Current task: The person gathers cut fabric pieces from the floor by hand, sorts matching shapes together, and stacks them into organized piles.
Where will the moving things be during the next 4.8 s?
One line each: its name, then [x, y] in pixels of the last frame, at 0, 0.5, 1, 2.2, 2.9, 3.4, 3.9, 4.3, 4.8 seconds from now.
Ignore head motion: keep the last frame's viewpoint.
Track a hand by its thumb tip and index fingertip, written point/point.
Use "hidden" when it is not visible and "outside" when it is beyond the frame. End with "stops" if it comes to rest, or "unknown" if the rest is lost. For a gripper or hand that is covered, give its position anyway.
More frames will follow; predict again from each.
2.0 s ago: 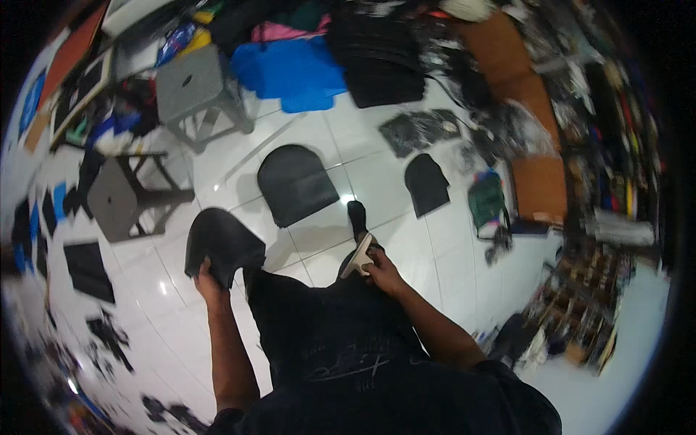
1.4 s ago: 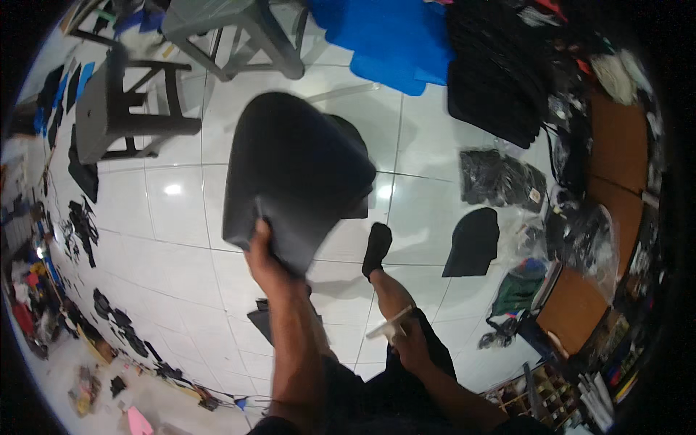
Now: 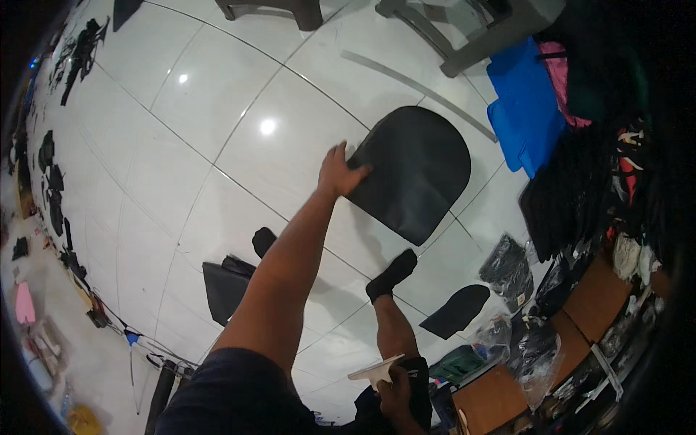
metal fabric clamp: [377, 370] [377, 372] [389, 351] hidden hidden hidden hidden hidden hidden
left hand: [368, 168]/[342, 146] [378, 172]/[365, 163] [348, 200]/[326, 190] [122, 321]/[134, 322] [15, 223]/[20, 225] unknown
right hand: [380, 383]/[389, 369] [379, 384]/[388, 370] [387, 363]/[393, 346] unknown

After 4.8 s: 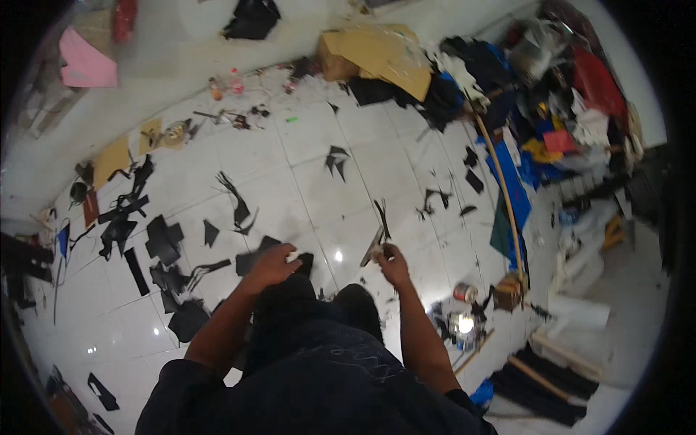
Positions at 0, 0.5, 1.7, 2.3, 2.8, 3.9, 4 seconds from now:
metal fabric clamp: [374, 247] [333, 162] hidden hidden hidden hidden hidden
crossed stack of black rectangular pieces: [257, 258] [257, 258] [257, 258] [257, 258] [258, 265] [254, 306] [252, 310]
left hand: [295, 265]/[289, 252] [285, 210]/[283, 214] [336, 238]/[337, 241] [278, 273]/[285, 280] [267, 267]/[274, 270] [265, 306]/[268, 305] [263, 309]/[266, 309]
right hand: [376, 254]/[383, 245] [335, 154]/[341, 155] [307, 189]/[306, 185] [267, 249]/[265, 238] [259, 258]/[254, 246] [259, 300]/[256, 292] [257, 303]/[254, 295]

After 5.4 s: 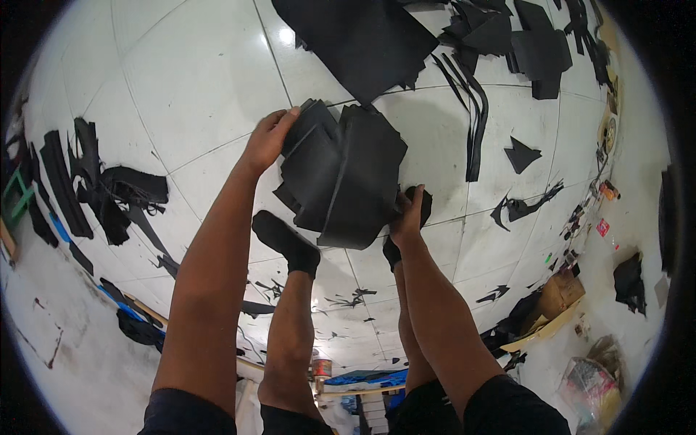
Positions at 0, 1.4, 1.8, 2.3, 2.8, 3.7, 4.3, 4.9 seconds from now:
crossed stack of black rectangular pieces: [346, 172] [346, 187] [355, 171] [350, 175] [346, 170] [255, 252] hidden hidden
crossed stack of black rectangular pieces: [332, 179] [335, 193] [345, 179] [341, 180] [337, 175] [242, 266] hidden hidden
left hand: [292, 107]/[285, 111] [296, 129]/[296, 149] [261, 143]/[264, 149] [288, 206]/[303, 197] [286, 209]/[306, 199] [161, 290]/[191, 270] unknown
right hand: [426, 185]/[390, 188] [414, 196]/[393, 193] [422, 176]/[399, 186] [397, 118]/[395, 116] [391, 113]/[387, 115] [380, 162]/[362, 153] unknown

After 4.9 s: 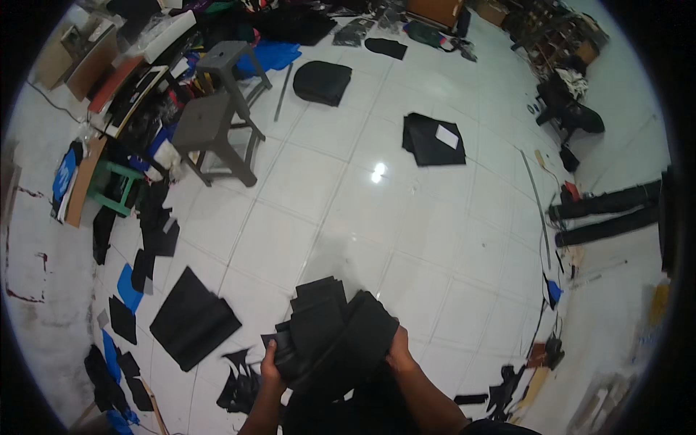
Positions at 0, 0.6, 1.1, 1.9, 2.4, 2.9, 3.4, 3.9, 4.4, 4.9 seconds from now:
crossed stack of black rectangular pieces: [332, 335] [315, 154] [297, 125] [293, 121] stops
crossed stack of black rectangular pieces: [327, 337] [311, 153] [295, 123] stops
left hand: [271, 342]/[290, 340] [266, 154]/[280, 161] [266, 130]/[275, 135] [276, 158]/[273, 160] [224, 140]/[217, 127] [198, 147]/[190, 135] [313, 230]/[315, 227] [354, 305]/[359, 292] [421, 429]/[423, 422] outside
right hand: [390, 315]/[380, 315] [359, 134]/[353, 139] [321, 103]/[317, 110] [321, 119]/[325, 127] [388, 140]/[393, 146] [361, 266]/[362, 279] [277, 374]/[274, 371] [239, 412]/[233, 406] outside outside

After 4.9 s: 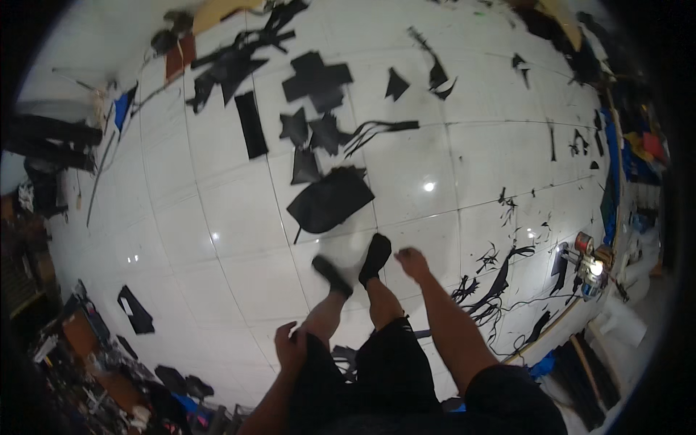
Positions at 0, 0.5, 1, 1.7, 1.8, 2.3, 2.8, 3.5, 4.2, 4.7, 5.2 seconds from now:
small crossed stack of black rectangular pieces: [318, 80] [318, 80] [318, 80] [318, 80] [318, 80] [320, 82] [319, 80] [325, 61] [276, 319] [241, 420] [193, 424]
wide black fabric offcut: [329, 200] [336, 197] [473, 298] hidden hidden hidden hidden hidden hidden hidden hidden
left hand: [302, 331]/[295, 326] [366, 332]/[356, 321] [360, 319]/[350, 310] [308, 130]/[304, 134] [323, 99]/[315, 111] [321, 86]/[316, 104] [320, 81]/[318, 94] [331, 64]/[324, 77] [313, 349]/[315, 334] outside/[259, 431] outside/[204, 432]
right hand: [395, 254]/[402, 253] [371, 199]/[373, 195] [480, 344]/[485, 343] [380, 108]/[388, 107] [367, 84]/[372, 77] [335, 73]/[338, 71] [322, 58]/[330, 68] [328, 44]/[335, 45] [272, 327]/[279, 284] [229, 431]/[228, 398] [177, 431]/[178, 411]

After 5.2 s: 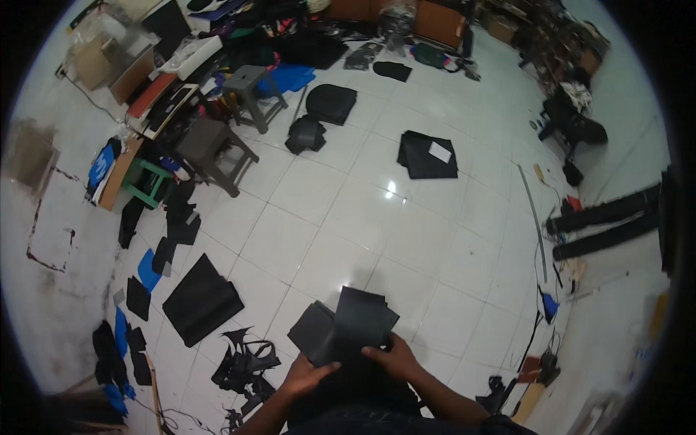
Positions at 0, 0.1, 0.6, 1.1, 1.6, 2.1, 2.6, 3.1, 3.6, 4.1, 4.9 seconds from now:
small crossed stack of black rectangular pieces: [344, 331] [337, 293] [302, 134] [303, 118] [305, 128] stops
folded black fabric with white label: [427, 156] [427, 156] [427, 156] [427, 156] [427, 156] [427, 156] [435, 150] [392, 80] [316, 42] [317, 52] [317, 52]
left hand: [340, 366]/[330, 350] [333, 329]/[325, 315] [292, 139]/[292, 137] [295, 117]/[292, 119] [290, 128]/[279, 130] [299, 137]/[289, 134] [357, 118]/[353, 119] [362, 111]/[360, 111] [346, 85]/[345, 86] [357, 91]/[357, 95] [332, 67]/[332, 74]
right hand: [365, 346]/[375, 336] [357, 308]/[366, 302] [313, 135]/[325, 141] [306, 114]/[311, 121] [318, 118]/[327, 128] [398, 150]/[416, 148] [427, 150]/[431, 151] [391, 71]/[392, 69] [330, 46]/[325, 45] [449, 72]/[452, 74] [431, 50]/[433, 52]

